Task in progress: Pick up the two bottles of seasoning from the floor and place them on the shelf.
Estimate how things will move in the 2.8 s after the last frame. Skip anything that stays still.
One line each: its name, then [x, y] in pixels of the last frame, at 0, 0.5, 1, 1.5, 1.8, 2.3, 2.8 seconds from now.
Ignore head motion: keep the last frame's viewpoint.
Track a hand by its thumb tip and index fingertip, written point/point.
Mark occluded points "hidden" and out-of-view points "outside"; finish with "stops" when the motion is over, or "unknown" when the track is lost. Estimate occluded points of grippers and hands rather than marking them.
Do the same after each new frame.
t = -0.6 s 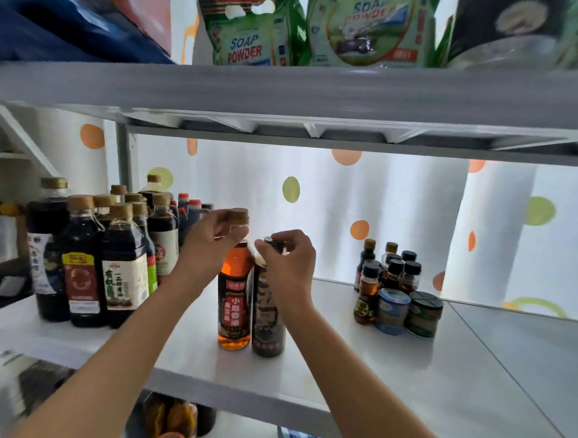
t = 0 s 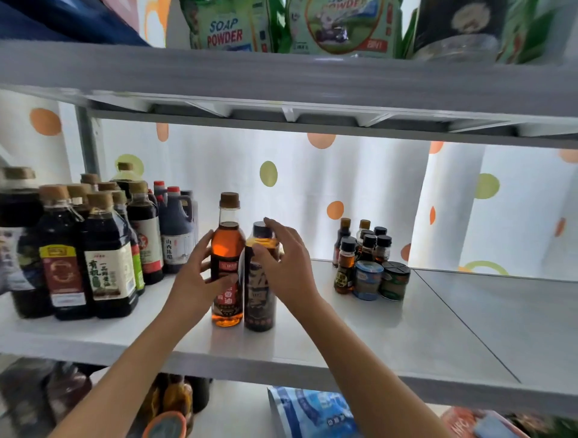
amber sesame oil bottle with gold cap: [228, 264] [225, 259] [223, 234] [222, 222] [217, 218] [211, 216] [210, 217]
dark-labeled seasoning bottle with black cap: [261, 277] [258, 273] [248, 246] [244, 232] [239, 228] [234, 228] [231, 233]
left hand: [235, 276]/[217, 233] [237, 297]/[224, 269] [228, 265]/[221, 250] [226, 249]/[218, 243] [219, 246]/[208, 240] [208, 250]/[208, 252] [209, 268]/[213, 269]
right hand: [256, 245]/[266, 218] [251, 295]/[259, 274] [242, 264]/[252, 248] [240, 247]/[248, 231] [235, 242]/[243, 228] [229, 242]/[236, 228] [228, 249]/[233, 234]

